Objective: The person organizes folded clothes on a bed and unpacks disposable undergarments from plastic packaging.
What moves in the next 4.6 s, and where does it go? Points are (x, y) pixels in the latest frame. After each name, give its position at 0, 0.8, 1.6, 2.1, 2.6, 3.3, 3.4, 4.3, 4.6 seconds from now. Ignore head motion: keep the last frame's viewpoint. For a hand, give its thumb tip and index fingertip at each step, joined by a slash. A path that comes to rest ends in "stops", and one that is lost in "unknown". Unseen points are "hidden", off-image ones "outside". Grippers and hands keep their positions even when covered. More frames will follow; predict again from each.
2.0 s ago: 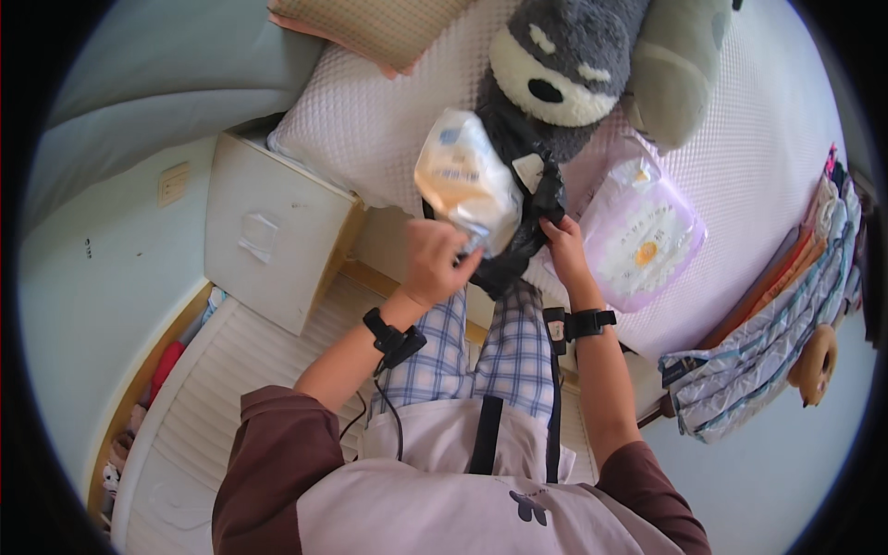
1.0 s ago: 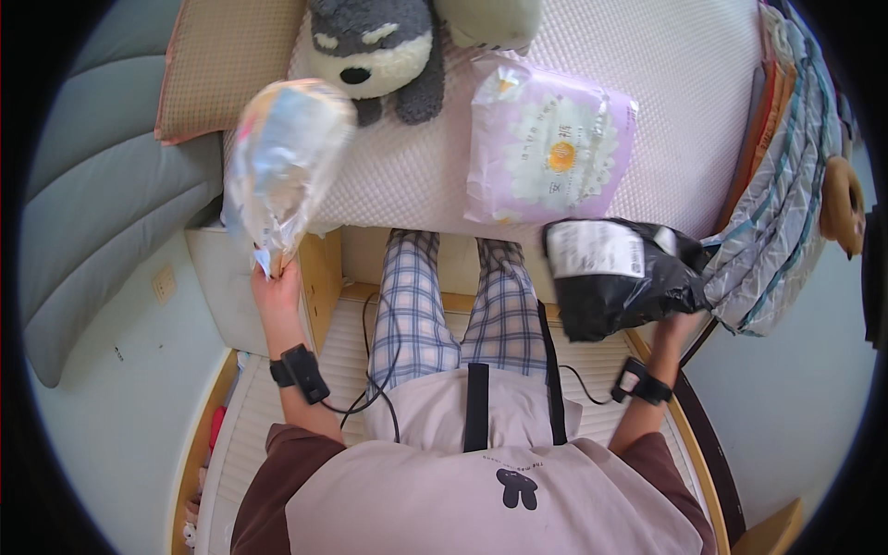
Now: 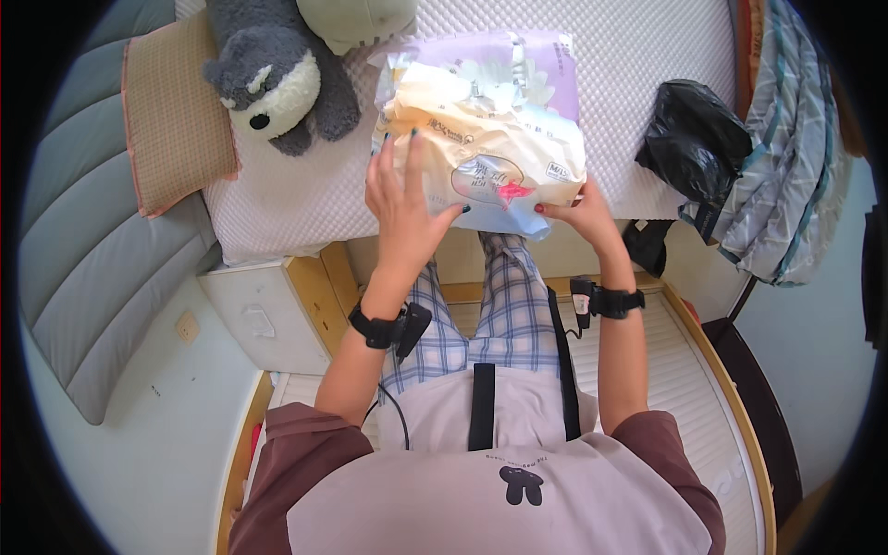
orange and blue diaper package: (483, 155) (484, 235) outside outside outside outside outside outside outside
left hand: (445, 188)/(407, 137) (440, 352)/(448, 303) outside outside outside outside outside unknown
right hand: (543, 201)/(563, 164) (515, 317)/(519, 309) outside outside outside outside outside unknown

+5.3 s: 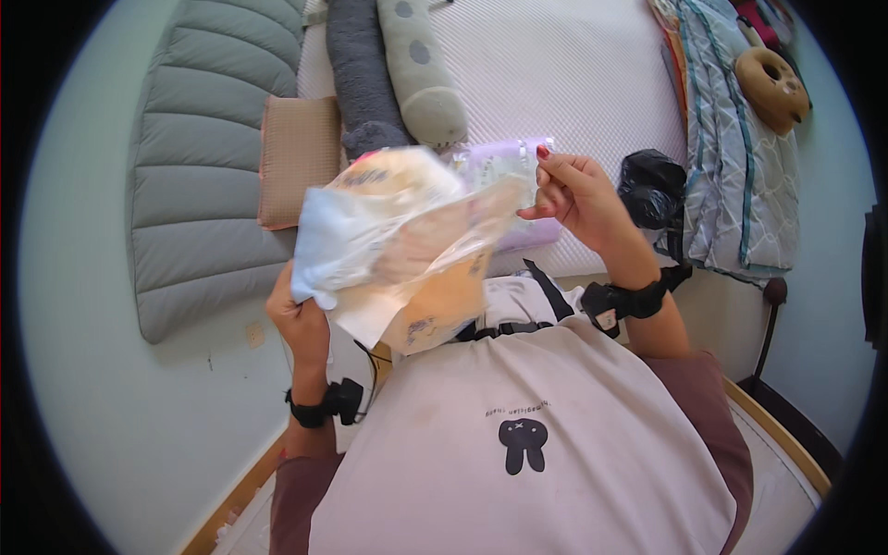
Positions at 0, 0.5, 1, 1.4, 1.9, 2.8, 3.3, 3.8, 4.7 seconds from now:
orange and blue diaper package: (402, 243) (375, 246) (386, 223) (386, 223) (386, 223) (386, 223) (386, 223) (386, 223) (378, 228)
purple daisy-print package: (506, 180) (506, 180) (506, 180) (506, 174) (508, 176) (507, 180) (494, 195) (492, 191) (517, 185)
left hand: (312, 270)/(315, 262) (346, 270)/(344, 266) (443, 220)/(431, 201) (519, 160)/(516, 144) (513, 159)/(512, 149) (484, 167)/(481, 149) (470, 220)/(438, 208) (473, 183)/(454, 165) (369, 244)/(355, 235)
right hand: (549, 153)/(535, 178) (586, 223)/(589, 221) (542, 211)/(540, 211) (533, 172)/(536, 156) (536, 151)/(548, 137) (531, 149)/(540, 154) (544, 171)/(542, 171) (495, 191)/(515, 165) (425, 234)/(421, 220)

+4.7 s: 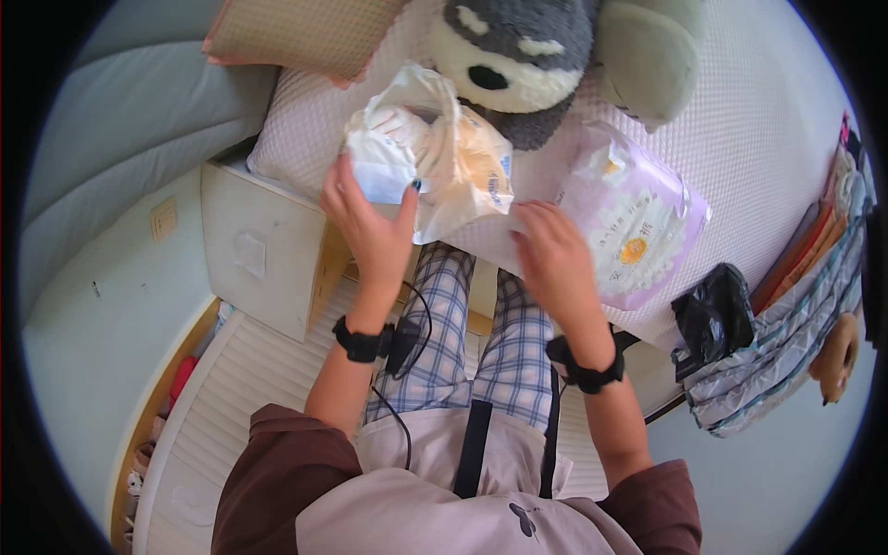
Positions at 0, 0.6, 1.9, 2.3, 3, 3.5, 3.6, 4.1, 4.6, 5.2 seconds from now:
orange and blue diaper package: (433, 155) (468, 207) (617, 257) (581, 229) (600, 257) (564, 241) (577, 264) (609, 285) (639, 295) (667, 314)
left hand: (405, 188)/(386, 157) (422, 261)/(415, 254) (595, 254)/(574, 204) (568, 213)/(571, 179) (619, 298)/(592, 239) (560, 238)/(536, 236) (565, 255)/(558, 235) (599, 338)/(590, 311) (647, 266)/(657, 210) (666, 310)/(682, 313)
right hand: (514, 239)/(524, 213) (476, 292)/(507, 279) (622, 310)/(676, 271) (615, 263)/(665, 220) (586, 343)/(606, 295) (557, 370)/(561, 352) (621, 348)/(641, 322) (644, 338)/(617, 326) (685, 346)/(659, 321) (727, 302)/(722, 302)

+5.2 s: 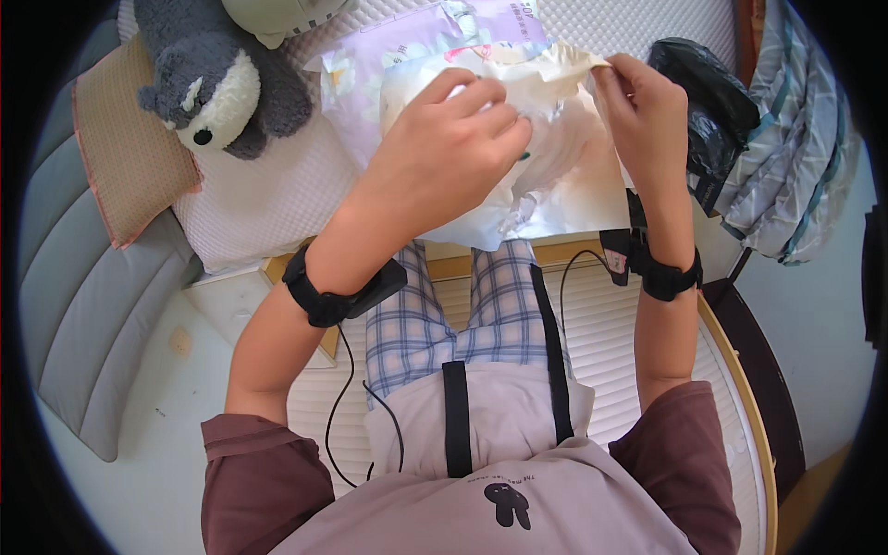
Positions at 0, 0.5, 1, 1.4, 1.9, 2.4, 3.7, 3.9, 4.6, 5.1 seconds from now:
orange and blue diaper package: (534, 146) (484, 119) (487, 112) (486, 98) (495, 98) (463, 115) (446, 117) (442, 117) (432, 124) (429, 120)
left hand: (492, 146)/(521, 131) (367, 103)/(429, 50) (349, 75)/(362, 63) (367, 86)/(381, 66) (393, 80)/(396, 82) (340, 99)/(362, 81) (344, 125)/(354, 105) (444, 111)/(446, 102) (526, 98)/(469, 64) (522, 98)/(470, 42)
right hand: (600, 64)/(605, 72) (491, 138)/(480, 123) (431, 78)/(501, 84) (398, 71)/(498, 42) (454, 73)/(517, 43) (424, 96)/(489, 59) (431, 83)/(412, 92) (442, 107)/(435, 95) (551, 87)/(562, 86) (551, 101)/(560, 115)

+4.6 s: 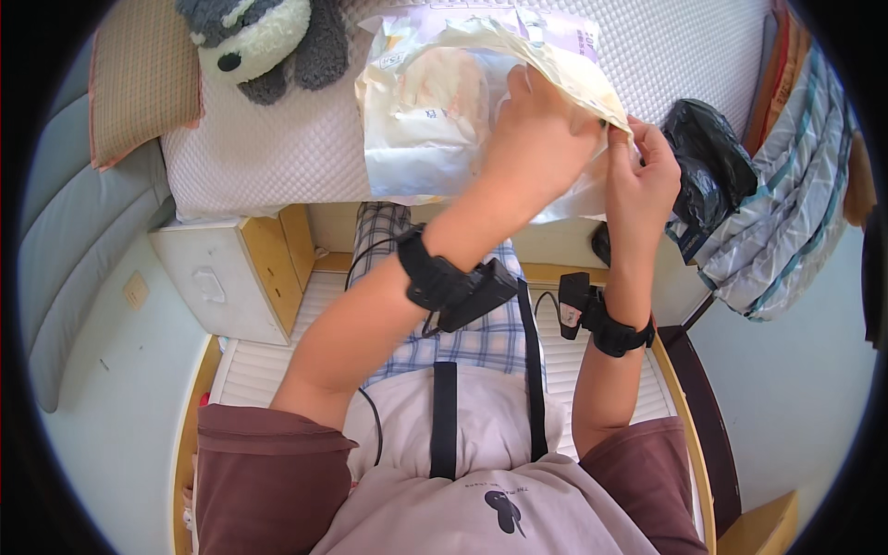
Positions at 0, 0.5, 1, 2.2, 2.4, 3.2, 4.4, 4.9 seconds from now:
orange and blue diaper package: (493, 118) (491, 114) (464, 105) (474, 116) (474, 107) (439, 120) outside outside
left hand: (589, 123)/(546, 75) (577, 121)/(552, 56) (545, 148)/(556, 136) (521, 125)/(538, 115) (516, 124)/(534, 113) (284, 137)/(304, 109) unknown
right hand: (616, 121)/(622, 123) (618, 134)/(618, 148) (586, 139)/(596, 158) (618, 202)/(625, 172) (554, 176)/(598, 108) (517, 168)/(512, 148) outside outside

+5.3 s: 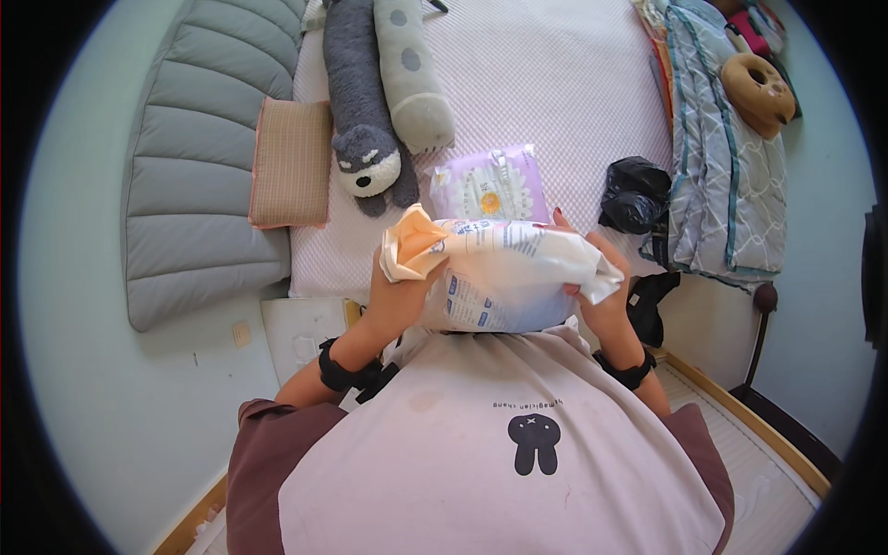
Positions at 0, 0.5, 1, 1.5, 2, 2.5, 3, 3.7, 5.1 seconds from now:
orange and blue diaper package: (502, 271) (496, 261) (508, 273) (510, 287) (529, 289) (525, 289) (528, 282) (532, 281) (536, 279)
left hand: (441, 255)/(434, 233) (439, 221)/(447, 210) (486, 288)/(469, 202) (544, 338)/(561, 260) (535, 341)/(549, 307) (543, 284)/(524, 247) (481, 232)/(480, 225) (487, 241)/(480, 202) (444, 210)/(463, 202)
right hand: (549, 280)/(561, 266) (579, 198)/(560, 223) (536, 263)/(547, 233) (524, 377)/(545, 301) (600, 397)/(567, 231) (549, 300)/(548, 248) (597, 232)/(588, 230) (593, 277)/(600, 257) (615, 371)/(582, 244)

